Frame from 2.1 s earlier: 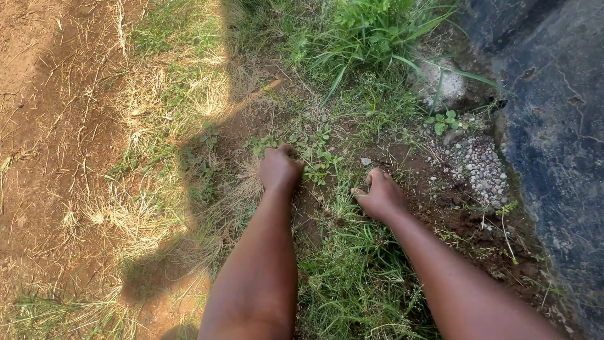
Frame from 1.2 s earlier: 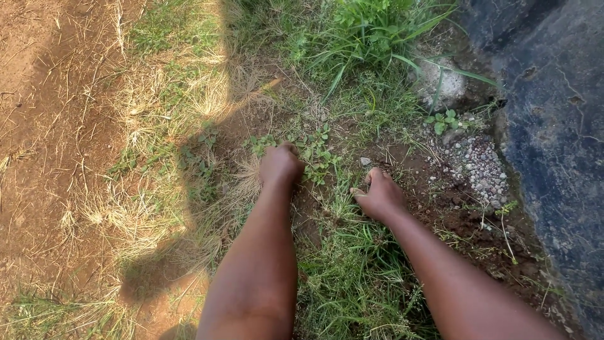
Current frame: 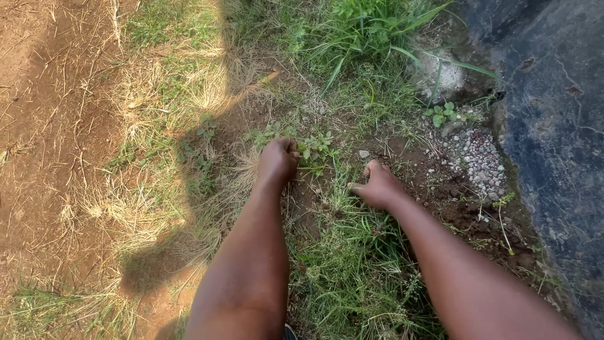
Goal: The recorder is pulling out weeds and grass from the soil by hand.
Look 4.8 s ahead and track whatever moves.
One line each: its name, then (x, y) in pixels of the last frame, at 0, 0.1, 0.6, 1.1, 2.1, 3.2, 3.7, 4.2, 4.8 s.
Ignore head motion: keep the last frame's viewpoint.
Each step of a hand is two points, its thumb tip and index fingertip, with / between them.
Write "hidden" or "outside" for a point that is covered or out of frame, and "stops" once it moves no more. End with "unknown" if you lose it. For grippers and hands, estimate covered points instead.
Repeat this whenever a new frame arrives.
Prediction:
pale broadleaf weed: (315, 151) (316, 150) (313, 146) (312, 149) (325, 146) (364, 162) (352, 156) stops
left hand: (290, 156)/(293, 157) (293, 154)/(296, 157) (294, 146)/(291, 147) (293, 152)/(291, 152) (299, 154)/(304, 159) (345, 166)/(341, 165) (320, 152)/(314, 147) (315, 163)/(300, 150) (287, 153)/(274, 150)
right hand: (350, 187)/(370, 172) (350, 186)/(369, 171) (347, 185)/(367, 174) (347, 188)/(367, 176) (347, 188)/(366, 175) (383, 152)/(371, 153) (375, 167)/(373, 168) (383, 163)/(379, 165) (382, 167)/(379, 167)

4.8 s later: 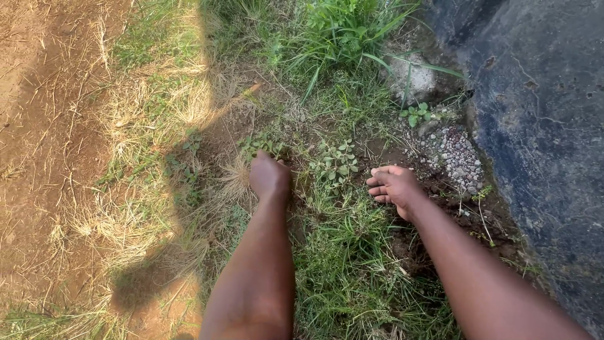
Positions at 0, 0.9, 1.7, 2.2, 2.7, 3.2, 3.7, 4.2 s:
small-leaved weed: (262, 147) (267, 148) (350, 165) (328, 180) (338, 188) stops
left hand: (280, 164)/(267, 161) (288, 164)/(283, 169) (325, 159)/(331, 158) (320, 154)/(306, 154) (328, 180)/(310, 161) (333, 213)/(320, 167) (332, 208)/(315, 168) (337, 197)/(311, 165)
right hand: (374, 173)/(372, 174) (370, 179)/(372, 181) (366, 178)/(366, 180) (339, 185)/(329, 179) (365, 153)/(372, 155) (368, 153)/(383, 132) (384, 150)/(387, 148) (358, 150)/(353, 151)

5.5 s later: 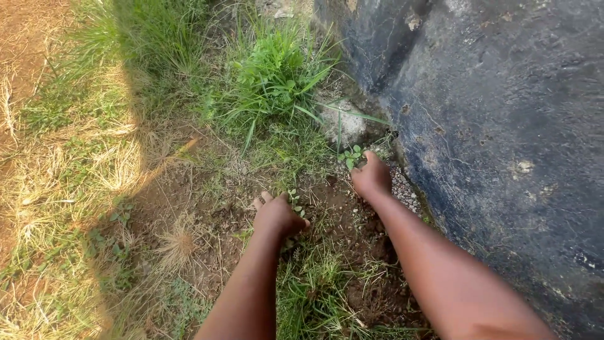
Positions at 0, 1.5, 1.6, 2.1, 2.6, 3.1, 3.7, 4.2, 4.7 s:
round-leaved green seedling: (352, 157) (333, 179) (329, 179) (301, 253) stops
left hand: (311, 226)/(284, 193) (305, 227)/(284, 192) (302, 226)/(282, 191) (292, 216)/(281, 187) (266, 141)/(275, 150) (288, 142)/(294, 148) (281, 138)/(270, 123) (310, 165)/(301, 146) (303, 172)/(295, 162)
right hand: (356, 170)/(367, 155) (324, 182)/(321, 182) (323, 183)/(318, 182) (316, 205)/(327, 207) (259, 155)/(263, 135) (310, 141)/(316, 137) (275, 102)/(284, 103) (311, 123)/(314, 129) (323, 127)/(325, 132)

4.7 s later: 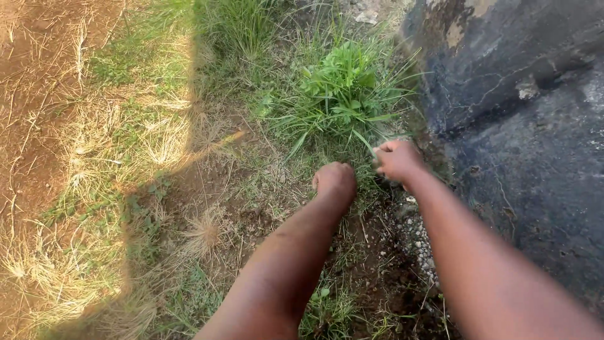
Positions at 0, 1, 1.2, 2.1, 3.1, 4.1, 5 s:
small grass tuft: (353, 184) (350, 176) (360, 156) (362, 160) hidden hidden hidden
grass tuft with soil clod: hidden hidden hidden hidden (372, 177) (380, 181) (364, 164)
left hand: (339, 190)/(333, 177) (345, 181)/(341, 177) (353, 160)/(347, 163) (356, 159)/(356, 159) (338, 191)/(325, 174) (337, 190)/(324, 183) (352, 167)/(356, 164)
right hand: (376, 149)/(375, 153) (364, 158)/(370, 163) (366, 152)/(369, 160) (385, 139)/(370, 162) (367, 193)/(379, 167) (385, 190)/(384, 173) (374, 156)/(367, 157)

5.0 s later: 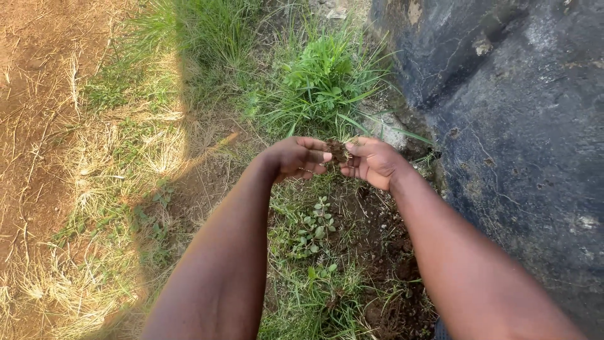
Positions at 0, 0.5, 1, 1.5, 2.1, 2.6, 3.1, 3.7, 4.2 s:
wispy grass tuft: hidden hidden hidden hidden (321, 144) (325, 149) (315, 145) (291, 176) hidden
left hand: (327, 157)/(331, 154) (304, 150)/(300, 137) (308, 152)/(300, 136) (328, 171)/(309, 152) (332, 157)/(312, 132) (322, 150)/(317, 150) (319, 142)/(319, 148) (302, 169)/(299, 171) (346, 172)/(318, 156)
right hand: (347, 144)/(342, 147) (354, 140)/(337, 141) (352, 170)/(350, 167) (368, 156)/(370, 158) (356, 136)/(369, 137) (358, 140)/(371, 142) (360, 140)/(368, 146) (358, 150)/(373, 139) (352, 152)/(369, 142)

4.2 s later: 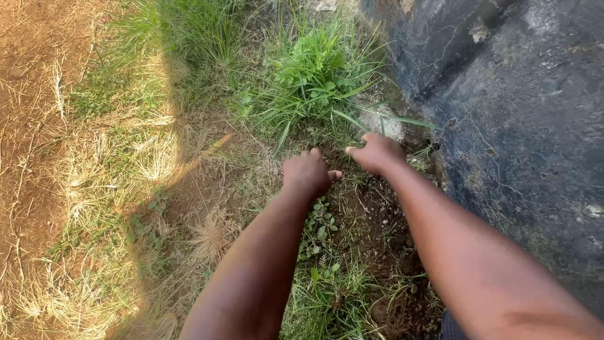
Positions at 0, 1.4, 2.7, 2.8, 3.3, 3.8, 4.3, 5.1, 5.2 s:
wispy grass tuft: hidden hidden hidden hidden hidden (354, 156) (352, 158) (345, 154) (337, 154)
left hand: (344, 174)/(313, 158) (331, 187)/(321, 191) (324, 139)/(302, 149) (325, 140)/(303, 148) (342, 154)/(321, 134) (362, 143)/(339, 144) (342, 144)/(339, 141) (347, 144)/(348, 148) (337, 140)/(341, 144)
right hand: (349, 152)/(366, 139) (348, 155)/(371, 142) (384, 140)/(379, 137) (390, 142)/(382, 139) (384, 149)/(383, 147) (381, 152)/(379, 150) (381, 154)/(380, 153) (384, 150)/(382, 149) (382, 148)/(381, 147)

